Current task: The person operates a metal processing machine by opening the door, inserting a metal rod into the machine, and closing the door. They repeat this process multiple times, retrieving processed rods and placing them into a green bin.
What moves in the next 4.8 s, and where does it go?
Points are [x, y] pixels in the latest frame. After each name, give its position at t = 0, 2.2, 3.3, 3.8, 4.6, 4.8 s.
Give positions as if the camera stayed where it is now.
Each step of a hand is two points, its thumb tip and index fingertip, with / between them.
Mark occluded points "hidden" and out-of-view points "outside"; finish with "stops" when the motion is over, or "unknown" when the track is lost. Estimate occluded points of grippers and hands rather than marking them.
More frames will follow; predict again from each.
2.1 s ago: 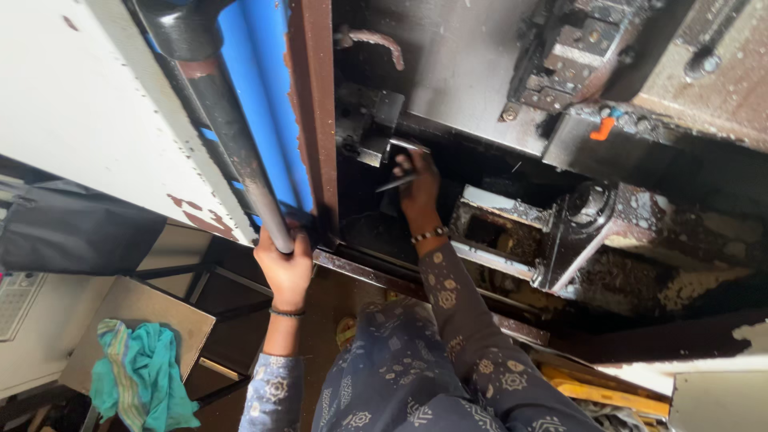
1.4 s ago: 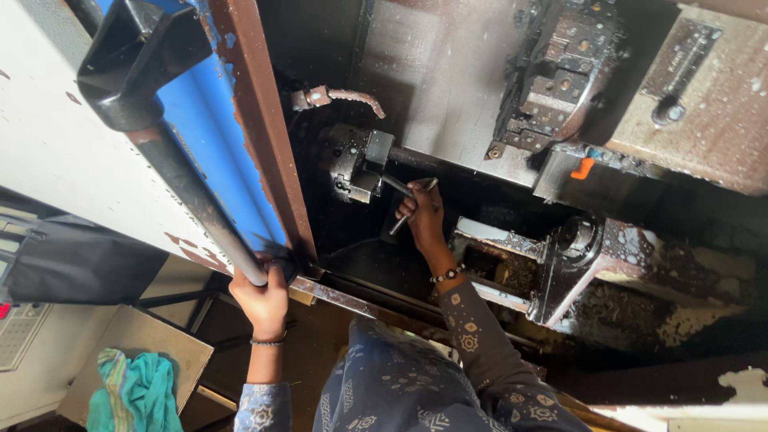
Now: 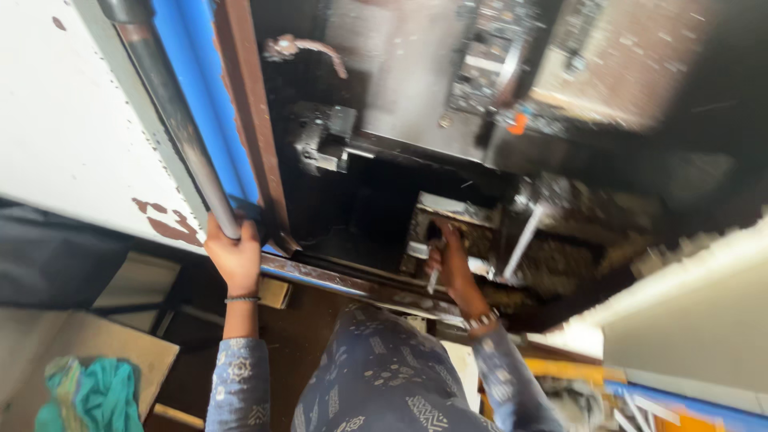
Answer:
blue sliding machine door with windows: [194, 108] outside outside hidden hidden hidden
machined metal rod: [436, 271] hidden outside outside outside outside
left hand: [245, 225]/[240, 219] [543, 329]/[534, 310] outside outside outside outside

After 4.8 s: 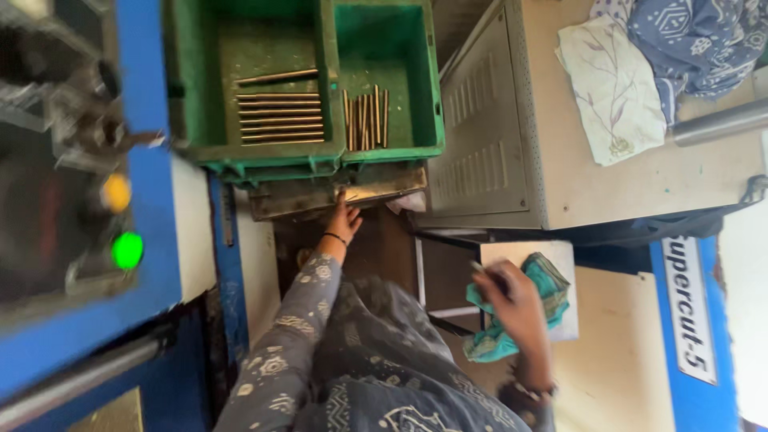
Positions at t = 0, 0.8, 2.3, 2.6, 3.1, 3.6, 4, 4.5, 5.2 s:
machined metal rod: [490, 277] [410, 99] [428, 131] [438, 57] [234, 46] [280, 57] [275, 76] stops
square metal gauge block: hidden [390, 151] [421, 148] [353, 186] [353, 181] hidden hidden hidden hidden
left hand: [343, 185]/[351, 198] [387, 160]/[385, 151] [426, 158]/[393, 121] [366, 194]/[343, 182] [361, 179]/[351, 181] [362, 183]/[346, 183] [352, 189]/[340, 189] [343, 217]/[336, 219] [241, 314]/[230, 329]
right hand: [480, 280]/[485, 280] [400, 104]/[400, 108] [437, 137]/[431, 129] [431, 55]/[422, 79] [249, 40]/[227, 35] [282, 50]/[284, 47] [264, 34]/[259, 38] [375, 90]/[365, 90] [378, 121]/[369, 115]

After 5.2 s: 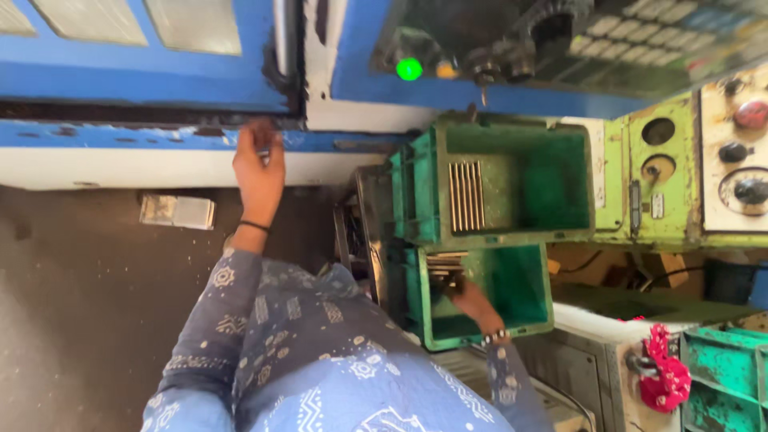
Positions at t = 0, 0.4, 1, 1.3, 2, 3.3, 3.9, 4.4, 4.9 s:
plain steel rod: [446, 277] [458, 293] [294, 237] [110, 41] [160, 53] [145, 77] [164, 97] [182, 114] [166, 88]
left hand: [282, 144]/[270, 132] [307, 50]/[282, 33] [319, 65]/[308, 39] [320, 75]/[305, 37] [308, 68]/[295, 55] [309, 75]/[296, 44] [303, 69]/[288, 36] [305, 67]/[286, 38] [309, 77]/[288, 38]
right hand: [442, 284]/[445, 276] [464, 298]/[460, 301] [260, 231]/[262, 222] [60, 41]/[57, 51] [123, 52]/[120, 66] [125, 82]/[130, 89] [143, 100]/[144, 106] [164, 119]/[161, 123] [142, 91]/[144, 94]

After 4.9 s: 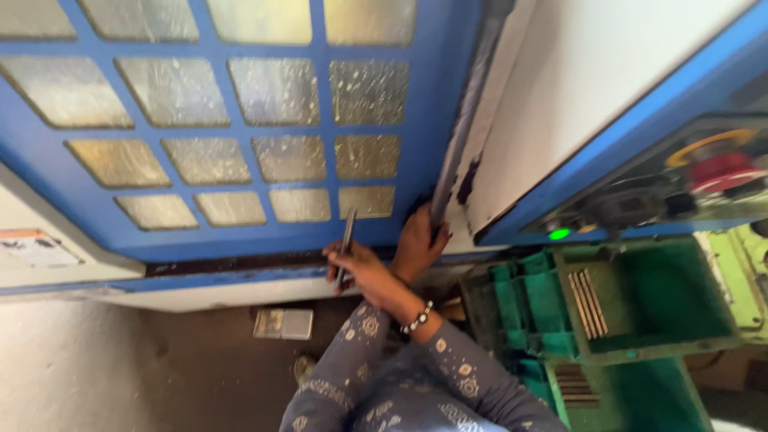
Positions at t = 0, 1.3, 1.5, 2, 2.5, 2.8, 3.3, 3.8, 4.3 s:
right hand: [332, 256]/[328, 255] [335, 252]/[330, 247] [335, 249]/[329, 248] [338, 251]/[334, 245] [337, 252]/[340, 229] [346, 252]/[348, 231] [338, 261]/[339, 239] [325, 267]/[325, 243] [321, 260]/[320, 238]

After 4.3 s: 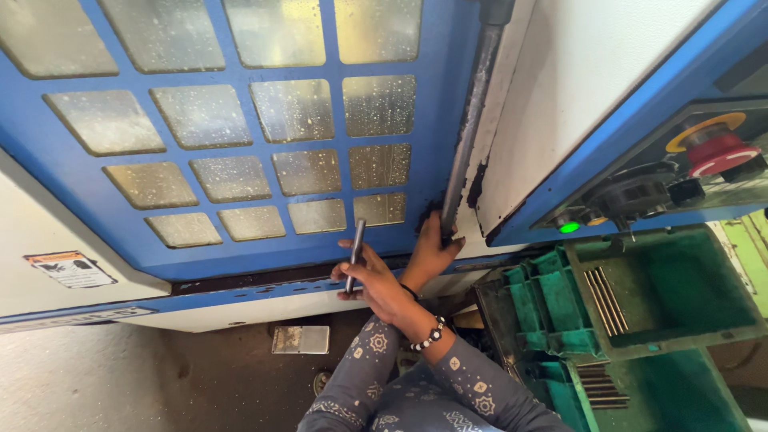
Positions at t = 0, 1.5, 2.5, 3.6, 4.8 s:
right hand: [343, 266]/[340, 246] [352, 264]/[348, 264] stops

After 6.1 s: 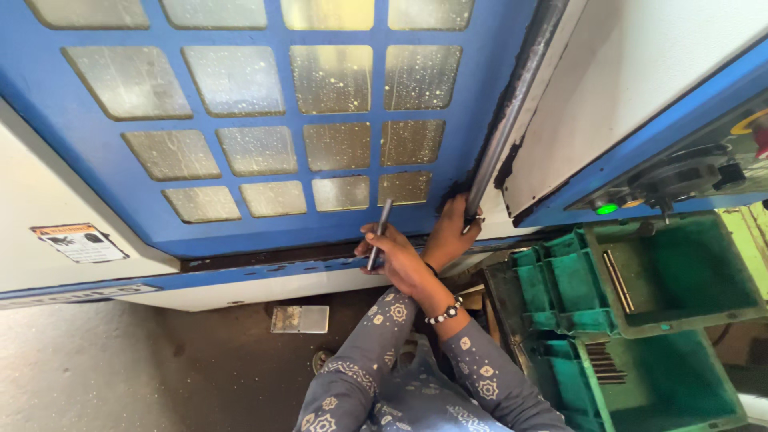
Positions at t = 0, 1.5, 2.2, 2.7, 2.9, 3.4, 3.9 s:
plain steel rod: [378, 235] [356, 236] [360, 222] [370, 228] [372, 232] [382, 241] [388, 222]
right hand: [370, 235]/[365, 230] [346, 239]/[341, 237] [351, 226]/[344, 223] [361, 231]/[355, 225] [365, 236]/[358, 231] [375, 243]/[366, 238] [385, 221]/[378, 214]

